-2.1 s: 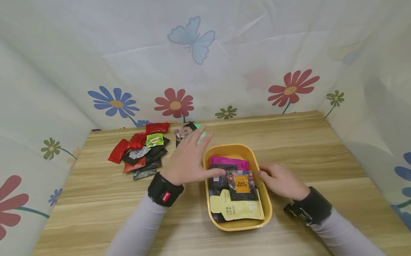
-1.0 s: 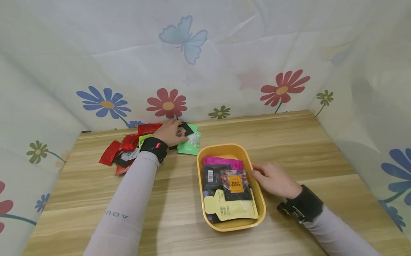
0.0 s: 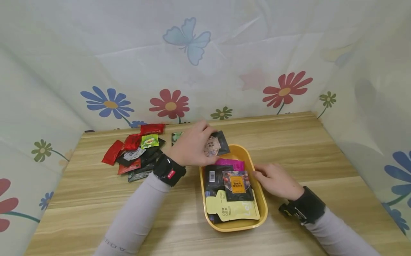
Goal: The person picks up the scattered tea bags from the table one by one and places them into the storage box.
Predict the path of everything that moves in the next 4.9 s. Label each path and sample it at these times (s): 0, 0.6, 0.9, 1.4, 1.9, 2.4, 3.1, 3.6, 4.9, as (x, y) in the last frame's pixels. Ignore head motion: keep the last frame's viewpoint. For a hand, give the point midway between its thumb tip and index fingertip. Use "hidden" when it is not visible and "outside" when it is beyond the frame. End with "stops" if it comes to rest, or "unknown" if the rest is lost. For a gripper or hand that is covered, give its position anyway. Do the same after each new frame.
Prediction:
black tea bag with pink floral label: (216, 145) (234, 166) (238, 186) stops
red foil tea packet: (132, 142) (132, 142) (132, 142) (132, 142) (136, 137) (137, 138) (159, 130) (222, 149) (235, 162)
left hand: (220, 144) (239, 164) (241, 175) (182, 140) (145, 133) (139, 136) (162, 130) (224, 147) (150, 138)

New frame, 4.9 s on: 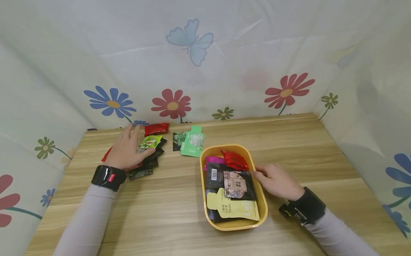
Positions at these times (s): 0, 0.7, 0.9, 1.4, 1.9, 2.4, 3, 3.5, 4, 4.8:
red foil tea packet: (107, 154) (119, 148) (119, 149) (152, 141) (209, 147) (208, 174) stops
green Lipton tea bag: (151, 142) (151, 142) (151, 142) (151, 142) (151, 142) (151, 142) (151, 142) (153, 141) (155, 140) (190, 148)
left hand: (152, 137) (127, 145) (125, 146) (158, 140) (213, 146) (216, 152) (177, 146) (156, 137) (156, 139) (191, 147)

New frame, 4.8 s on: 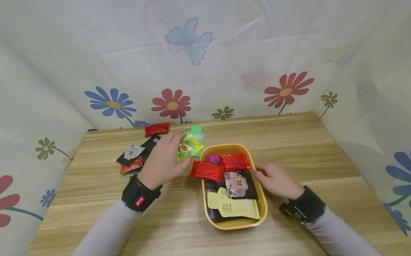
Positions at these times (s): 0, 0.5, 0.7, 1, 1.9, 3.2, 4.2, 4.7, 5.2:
green Lipton tea bag: (190, 147) (236, 186) (244, 212) stops
black tea bag with white patterned label: (130, 154) (130, 154) (130, 154) (130, 154) (134, 153) (131, 151) (129, 151) (126, 147) (168, 146)
left hand: (191, 146) (239, 185) (245, 199) (221, 178) (141, 146) (136, 148) (135, 156) (129, 148) (173, 144)

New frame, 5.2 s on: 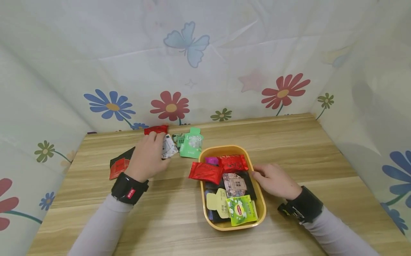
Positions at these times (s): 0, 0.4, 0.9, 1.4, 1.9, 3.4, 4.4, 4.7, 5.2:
black tea bag with white patterned label: (167, 147) (226, 170) (242, 189) stops
black tea bag with red label: (119, 166) (119, 166) (119, 166) (119, 166) (126, 166) (150, 159) (240, 201) stops
left hand: (172, 146) (228, 167) (247, 178) (187, 153) (142, 159) (157, 158) (251, 188) (222, 166) (164, 133)

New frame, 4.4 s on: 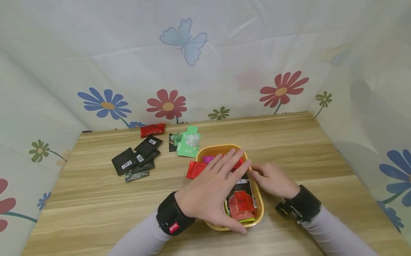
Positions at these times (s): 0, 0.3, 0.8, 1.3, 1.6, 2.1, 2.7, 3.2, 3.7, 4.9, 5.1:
black tea bag with barcode: (148, 146) (148, 146) (148, 146) (149, 145) (150, 145) (152, 147) (205, 157) (239, 199) stops
left hand: (249, 188) (220, 165) (161, 132) (151, 140) (152, 142) (155, 145) (207, 158) (240, 190) (187, 148) (129, 157) (129, 155)

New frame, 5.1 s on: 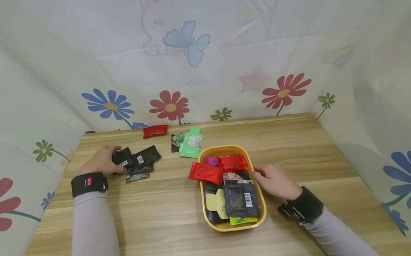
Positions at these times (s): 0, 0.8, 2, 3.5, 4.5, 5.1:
black tea bag with barcode: (123, 159) (196, 162) (240, 204) stops
red foil tea packet: (155, 131) (155, 131) (155, 131) (161, 138) (199, 140) (235, 174)
left hand: (131, 156) (203, 161) (214, 149) (163, 140) (200, 140) (242, 170)

